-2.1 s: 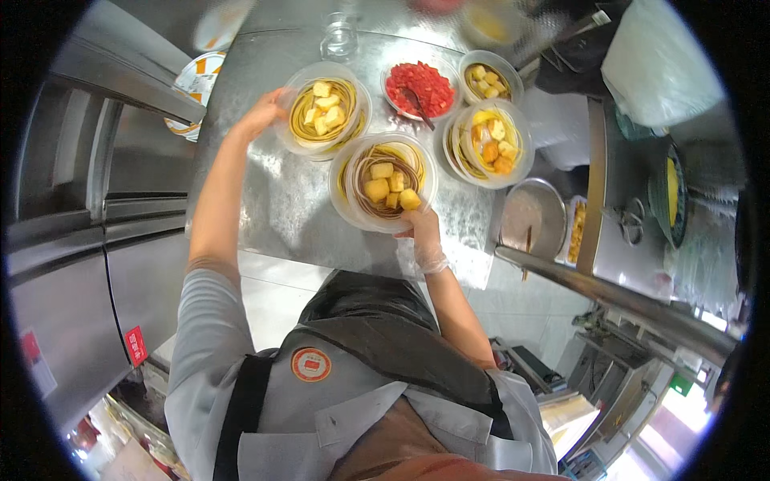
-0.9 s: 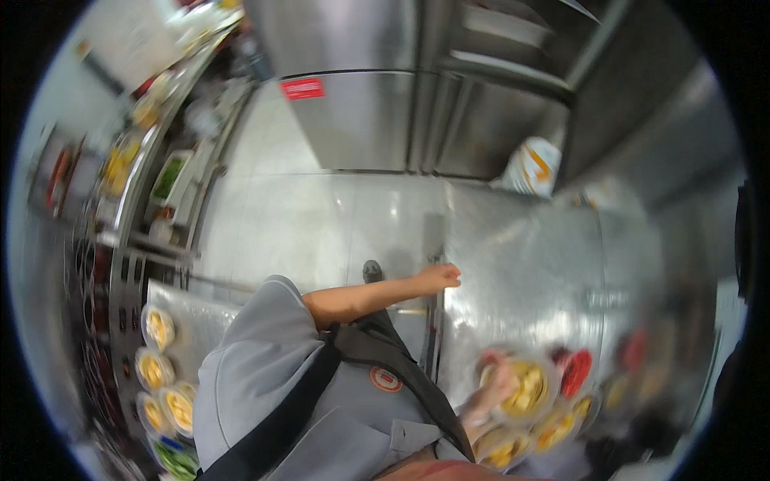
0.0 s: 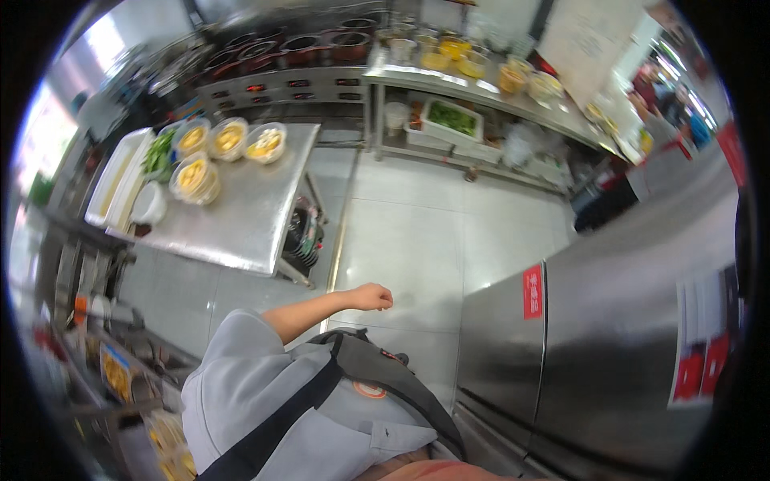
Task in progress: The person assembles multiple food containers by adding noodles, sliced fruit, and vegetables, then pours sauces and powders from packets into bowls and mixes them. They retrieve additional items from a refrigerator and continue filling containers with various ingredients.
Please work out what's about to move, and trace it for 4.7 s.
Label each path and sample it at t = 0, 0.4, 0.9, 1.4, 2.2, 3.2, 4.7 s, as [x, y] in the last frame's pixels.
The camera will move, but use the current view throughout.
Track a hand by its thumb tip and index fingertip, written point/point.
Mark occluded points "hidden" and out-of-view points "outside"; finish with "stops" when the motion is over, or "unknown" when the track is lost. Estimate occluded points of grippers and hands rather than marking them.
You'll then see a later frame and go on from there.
plastic-lined bowls with pale lettuce and peanuts: hidden hidden hidden hidden [47, 366] [56, 347] [247, 236]
left hand: [390, 306]/[387, 306] [345, 308]/[344, 310] [273, 316]/[276, 320] [259, 274]/[259, 277] [155, 357]/[156, 357] [88, 360]/[81, 362] [207, 198]/[213, 196]
right hand: [609, 449]/[624, 449] [631, 356]/[650, 349] [340, 245]/[333, 233] [283, 212]/[277, 203] [102, 318]/[105, 322] [54, 329]/[56, 328] [299, 216]/[299, 212]

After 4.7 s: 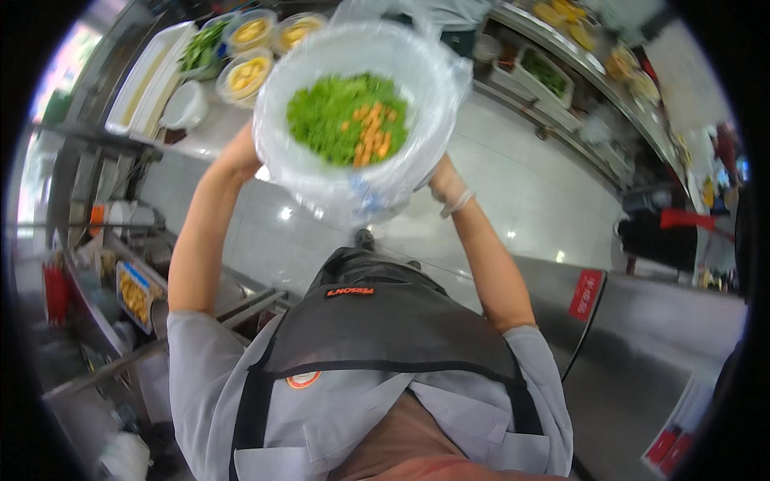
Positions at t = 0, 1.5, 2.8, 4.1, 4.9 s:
plastic-lined bowls with lettuce and peanuts: [355, 120] [554, 94] [606, 59] outside [606, 6]
plastic-lined bowls with pale lettuce and peanuts: [367, 207] [623, 182] outside [616, 11] [623, 13]
left hand: [286, 123]/[292, 117] [520, 91]/[517, 92] [599, 54]/[590, 54] outside outside
right hand: [406, 161]/[404, 154] [633, 207]/[630, 203] outside [629, 11]/[625, 12] [623, 9]/[626, 1]

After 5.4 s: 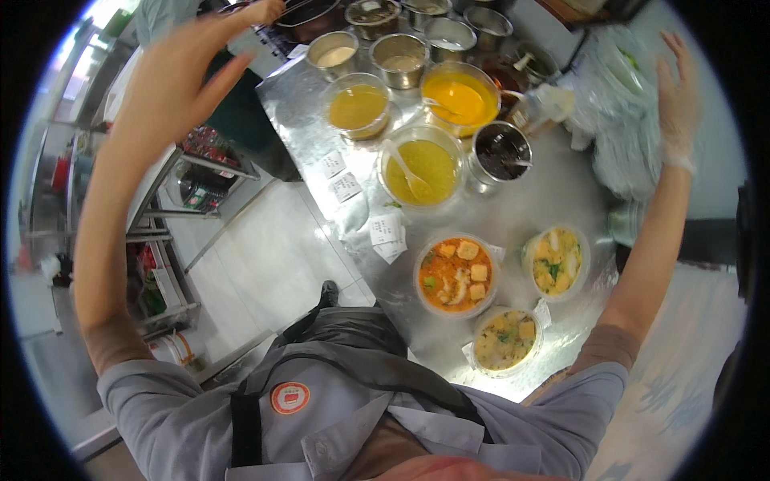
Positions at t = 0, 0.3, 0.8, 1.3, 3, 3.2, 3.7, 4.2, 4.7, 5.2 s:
small steel sauce pot: [399, 59] [399, 59] [392, 45] [131, 245] hidden hidden [121, 184] stops
red and green soup paste pouch: hidden hidden hidden hidden [180, 143] [141, 167] [85, 183] [91, 176] [97, 168] [101, 171]
left hand: [245, 53]/[250, 19] [177, 269]/[179, 269] [237, 358]/[237, 360] [212, 317]/[215, 319] [156, 207]/[158, 206] [139, 183]/[137, 177] [90, 193]/[89, 191] [96, 178]/[96, 176] [103, 166]/[104, 163] [115, 166]/[117, 164]
right hand: [660, 58]/[665, 33] [420, 45]/[422, 41] [405, 31]/[408, 25] [115, 231]/[113, 231] [185, 142]/[187, 139] [149, 166]/[150, 166] [90, 193]/[91, 188] [104, 178]/[106, 175] [110, 169]/[112, 165] [108, 163]/[109, 165]

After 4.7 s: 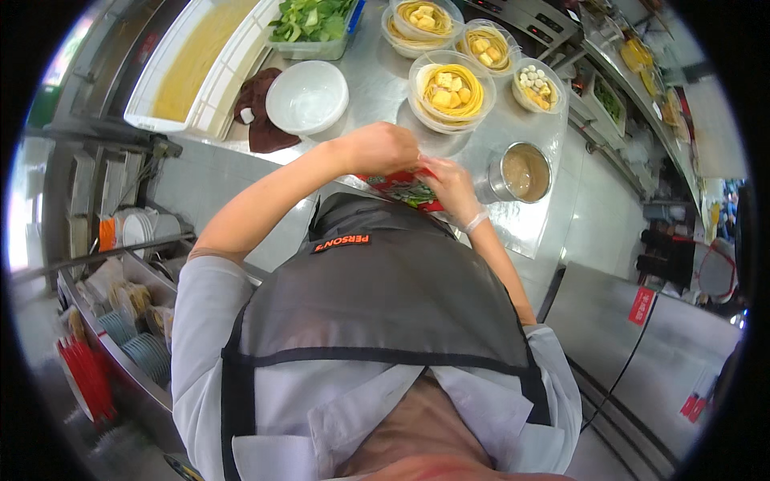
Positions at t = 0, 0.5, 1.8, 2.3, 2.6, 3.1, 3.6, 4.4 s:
red and green soup paste pouch: [403, 186] [418, 187] [420, 160] [416, 169] [414, 175] [428, 167] [405, 172] [402, 170]
metal scissors: hidden hidden [252, 469] [274, 474] [223, 388] [500, 189] [433, 146] [411, 137]
left hand: [418, 169]/[411, 161] [411, 172]/[410, 167] [413, 141]/[414, 133] [331, 268]/[332, 254] [318, 273]/[322, 259] [413, 129]/[409, 126] [385, 140]/[387, 137] [343, 145]/[339, 150]
right hand: [421, 177]/[419, 166] [407, 162]/[423, 166] [383, 146]/[373, 132] [247, 465]/[248, 467] [247, 373]/[242, 359] [493, 214]/[524, 198] [439, 164]/[467, 143] [410, 148]/[434, 151]

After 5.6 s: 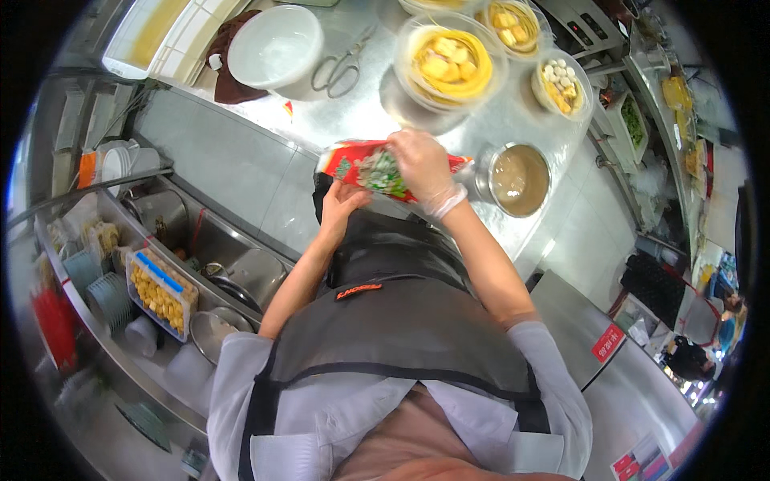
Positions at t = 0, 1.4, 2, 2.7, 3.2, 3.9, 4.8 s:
red and green soup paste pouch: [383, 170] [514, 219] [515, 211] [518, 219] [520, 228] [526, 222] [515, 207]
left hand: [361, 190]/[358, 180] [520, 191]/[490, 161] [514, 183]/[492, 162] [518, 188]/[509, 177] [533, 198]/[496, 176] [490, 243]/[495, 191] [474, 226]/[477, 172]
right hand: [392, 148]/[393, 145] [524, 207]/[497, 191] [526, 202]/[502, 186] [522, 206]/[505, 191] [525, 212]/[508, 193] [539, 212]/[520, 190] [519, 195]/[508, 180]

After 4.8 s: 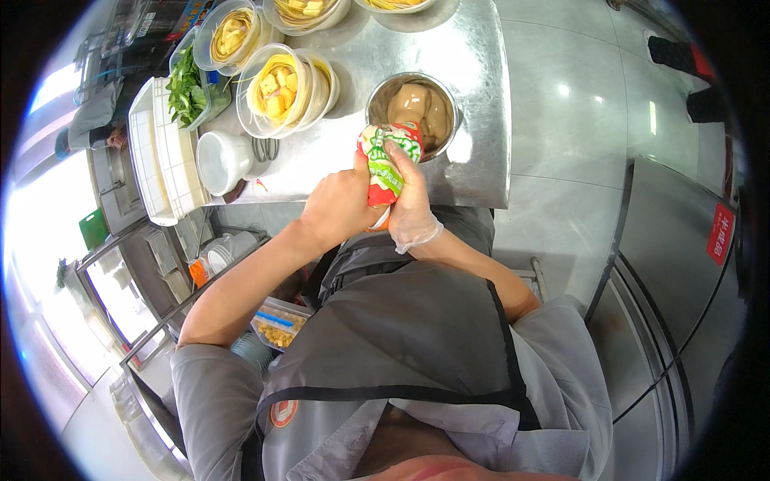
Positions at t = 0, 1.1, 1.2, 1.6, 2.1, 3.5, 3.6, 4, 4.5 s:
red and green soup paste pouch: [387, 162] [380, 163] [381, 167] [378, 165] [384, 165] [385, 152] [388, 155] [384, 160] [367, 165]
left hand: [378, 200]/[352, 152] [385, 224]/[370, 166] [375, 219]/[363, 167] [379, 218]/[380, 207] [368, 220]/[369, 220] [375, 210]/[366, 208] [375, 210]/[365, 209] [382, 205]/[363, 208] [368, 197]/[374, 178]
right hand: [391, 144]/[376, 137] [388, 156]/[364, 145] [377, 160]/[362, 145] [364, 172]/[360, 152] [370, 162]/[367, 157] [363, 167]/[360, 162] [365, 167]/[362, 164] [368, 168]/[345, 164] [373, 157]/[357, 142]

